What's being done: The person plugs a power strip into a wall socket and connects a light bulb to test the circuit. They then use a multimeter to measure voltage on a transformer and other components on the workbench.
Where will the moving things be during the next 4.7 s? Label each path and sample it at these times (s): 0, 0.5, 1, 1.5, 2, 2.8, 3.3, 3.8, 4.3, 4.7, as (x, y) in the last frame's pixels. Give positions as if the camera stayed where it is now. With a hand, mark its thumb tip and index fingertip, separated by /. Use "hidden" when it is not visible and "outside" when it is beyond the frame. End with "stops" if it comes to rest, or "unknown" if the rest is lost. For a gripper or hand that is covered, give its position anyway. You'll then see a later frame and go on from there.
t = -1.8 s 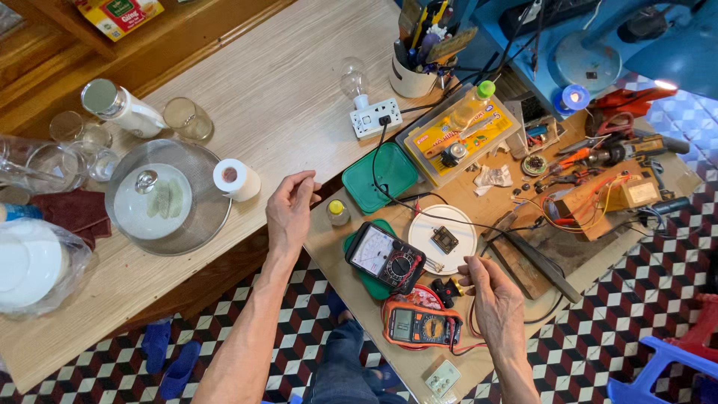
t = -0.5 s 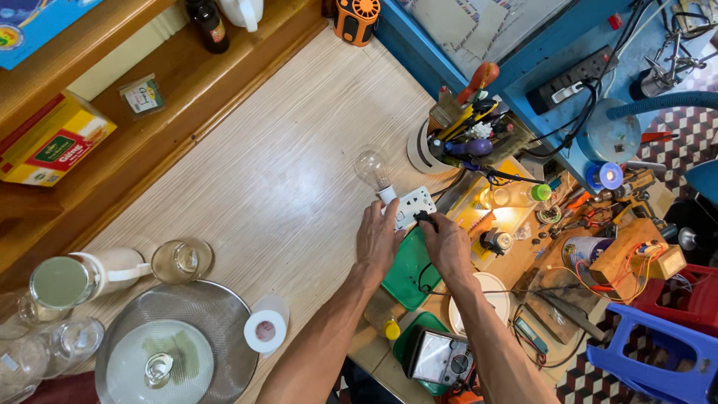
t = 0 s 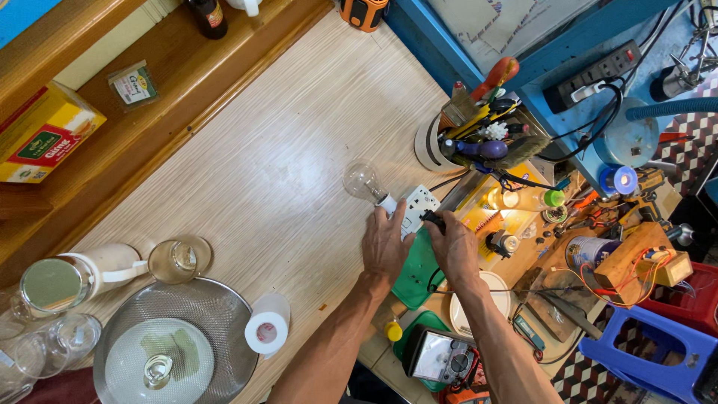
white power strip with light bulb: (416, 210) (416, 210) (416, 215) (414, 215) (413, 219) (415, 214) (414, 214) (411, 211) (401, 210) (419, 215)
right hand: (427, 223)/(436, 216) (430, 222)/(440, 217) (428, 216)/(432, 209) (426, 214)/(434, 214) (425, 209)/(431, 206) (426, 221)/(431, 208) (424, 218)/(437, 218) (428, 217)/(437, 212) (423, 214)/(423, 206) (433, 231)/(443, 230)

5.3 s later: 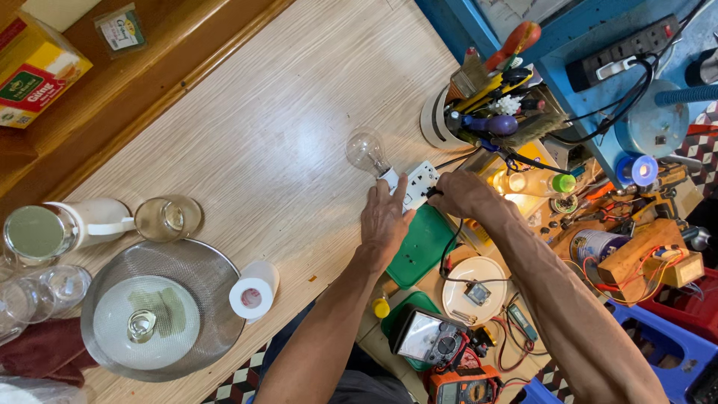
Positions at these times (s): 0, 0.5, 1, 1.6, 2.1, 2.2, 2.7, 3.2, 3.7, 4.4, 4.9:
black power plug with cord: (433, 192) (426, 194) (421, 183) (430, 196) (487, 256) (503, 270) (531, 292) (495, 272) (465, 233) (424, 182) (426, 185)
white power strip with light bulb: (416, 185) (415, 185) (414, 186) (423, 189) (433, 194) (450, 205) (481, 231) (481, 231) (420, 182) (412, 177) (413, 180)
left hand: (414, 214)/(402, 175) (415, 216)/(403, 175) (414, 217)/(404, 177) (413, 218)/(403, 178) (412, 216)/(402, 175) (420, 224)/(409, 182) (527, 285)/(522, 280) (468, 254)/(468, 256) (404, 187)/(374, 177) (399, 181)/(378, 178) (408, 186)/(384, 184)
right hand: (431, 202)/(445, 194) (428, 202)/(436, 197) (433, 198)/(432, 188) (427, 207)/(442, 206) (475, 261)/(488, 255) (489, 270)/(507, 268) (522, 302)/(527, 293) (489, 283)/(490, 281) (459, 240)/(461, 233) (420, 193)/(433, 193) (427, 197)/(439, 195)

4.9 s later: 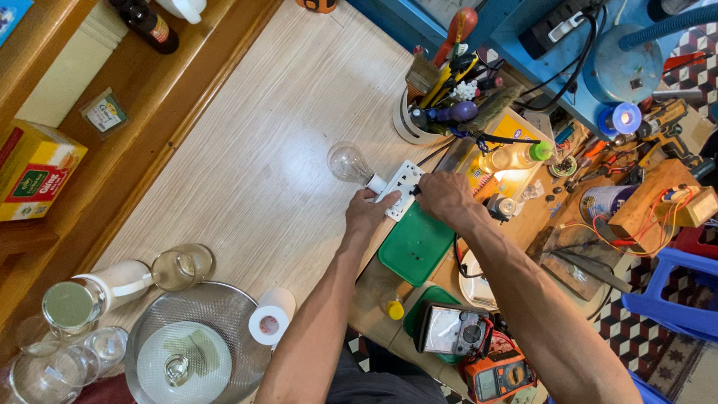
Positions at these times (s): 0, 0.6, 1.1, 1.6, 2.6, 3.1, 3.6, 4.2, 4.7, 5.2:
black power plug with cord: (416, 190) hidden hidden (405, 189) (405, 201) (396, 198) (402, 196) (397, 194) (419, 197) (419, 197)
white power strip with light bulb: (401, 189) (395, 182) (390, 179) (384, 187) (377, 191) (357, 195) (374, 189) (371, 189) (390, 191) (395, 197)
left hand: (399, 195)/(378, 196) (403, 200)/(370, 191) (401, 198)/(371, 189) (398, 204)/(366, 193) (394, 208)/(363, 197) (382, 212)/(357, 196) (391, 219)/(369, 200) (390, 218)/(366, 201) (384, 209)/(366, 199) (380, 205)/(356, 200)
right hand: (419, 201)/(431, 196) (413, 186)/(412, 183) (407, 186)/(405, 183) (409, 201)/(418, 191) (401, 207)/(414, 201) (395, 207)/(407, 199) (399, 205)/(415, 202) (396, 201)/(412, 194) (417, 203)/(429, 178) (428, 352)/(439, 332)

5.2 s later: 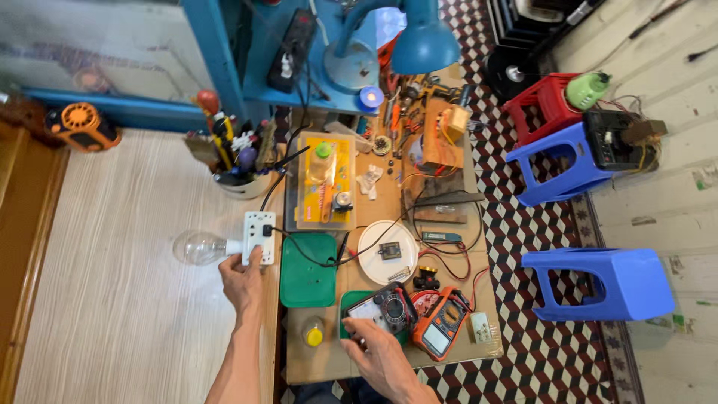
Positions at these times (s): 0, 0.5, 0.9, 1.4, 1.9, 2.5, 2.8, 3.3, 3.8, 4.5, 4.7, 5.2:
white power strip with light bulb: (259, 238) (249, 250) (249, 249) (266, 226) (265, 225) (270, 219) (268, 216) (289, 251) stops
left hand: (259, 251)/(240, 258) (250, 263)/(230, 269) (250, 263)/(230, 270) (266, 238)/(247, 244) (261, 235)/(248, 242) (269, 231)/(252, 240) (268, 228)/(251, 239) (290, 283)/(289, 289) (579, 336)/(575, 330) (523, 244)/(525, 245) (492, 232)/(478, 223) (446, 282)/(440, 281)
right hand: (344, 346)/(346, 324) (371, 354)/(371, 335) (380, 355)/(378, 334) (384, 345)/(381, 325) (374, 343)/(371, 322) (374, 341)/(371, 321) (373, 338)/(373, 321) (461, 360)/(451, 363) (604, 371)/(583, 371) (615, 280)/(596, 273) (600, 240)/(582, 233) (555, 203)/(538, 202)

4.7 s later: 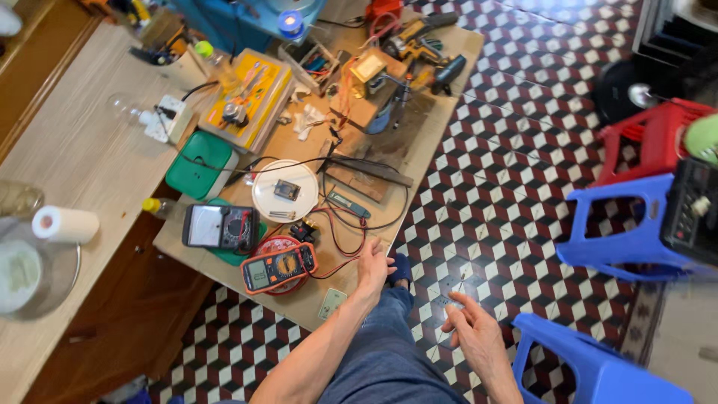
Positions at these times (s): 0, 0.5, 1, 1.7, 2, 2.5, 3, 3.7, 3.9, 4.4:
orange digital multimeter: (278, 268) (278, 268) (278, 268) (278, 268) (278, 268) (278, 268) (231, 330) (176, 342) (188, 325) (187, 317)
red test probe with lead: hidden hidden hidden (392, 261) (436, 224) (550, 150) (409, 255) (269, 348) (254, 337) (245, 323)
black test probe with lead: hidden hidden hidden (372, 263) (392, 217) (398, 235) (405, 259) (274, 343) (256, 331) (247, 316)
left hand: (379, 251)/(378, 238) (313, 277)/(314, 275) (305, 293)/(309, 289) (306, 321)/(316, 314) (288, 321)/(298, 314) (277, 324)/(286, 319) (262, 313)/(255, 315) (268, 333)/(286, 325) (252, 317)/(271, 315) (248, 303)/(256, 305)
right hand: (449, 308)/(448, 295) (432, 244)/(425, 237) (402, 277)/(399, 278) (388, 253)/(387, 254) (442, 205)/(444, 213) (544, 112)/(536, 114) (389, 269)/(391, 277) (257, 304)/(254, 298) (256, 288)/(252, 282) (250, 285)/(244, 286)

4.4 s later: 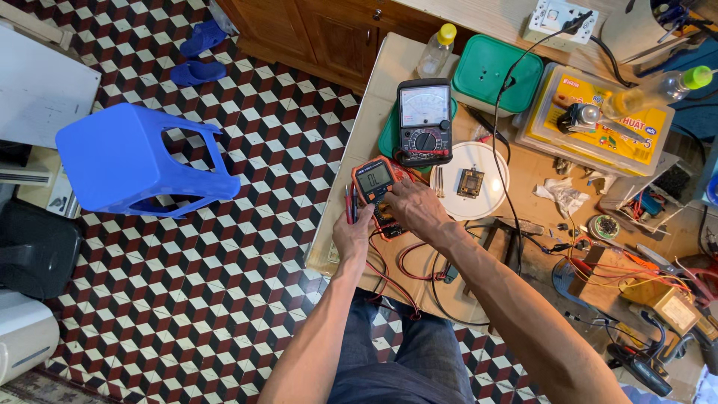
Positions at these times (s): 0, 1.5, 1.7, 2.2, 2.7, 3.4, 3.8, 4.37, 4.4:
red test probe with lead: (349, 205) (449, 243) (436, 232) (431, 243) (431, 241) (441, 269) (493, 343) outside outside
black test probe with lead: (355, 203) (442, 240) (432, 230) (425, 240) (425, 238) (434, 269) (483, 344) (524, 335) (531, 340)
left hand: (371, 207)/(368, 212) (388, 216)/(378, 215) (395, 213)/(382, 212) (395, 208)/(387, 209) (389, 212)/(386, 207) (393, 237)/(392, 229) (497, 324)/(497, 339) (524, 345)/(517, 345) (530, 353)/(529, 347)
right hand: (393, 209)/(391, 201) (431, 241)/(427, 247) (422, 228)/(417, 237) (418, 226)/(409, 237) (417, 226)/(408, 237) (443, 256)/(430, 255) (498, 334)/(479, 321) outside outside

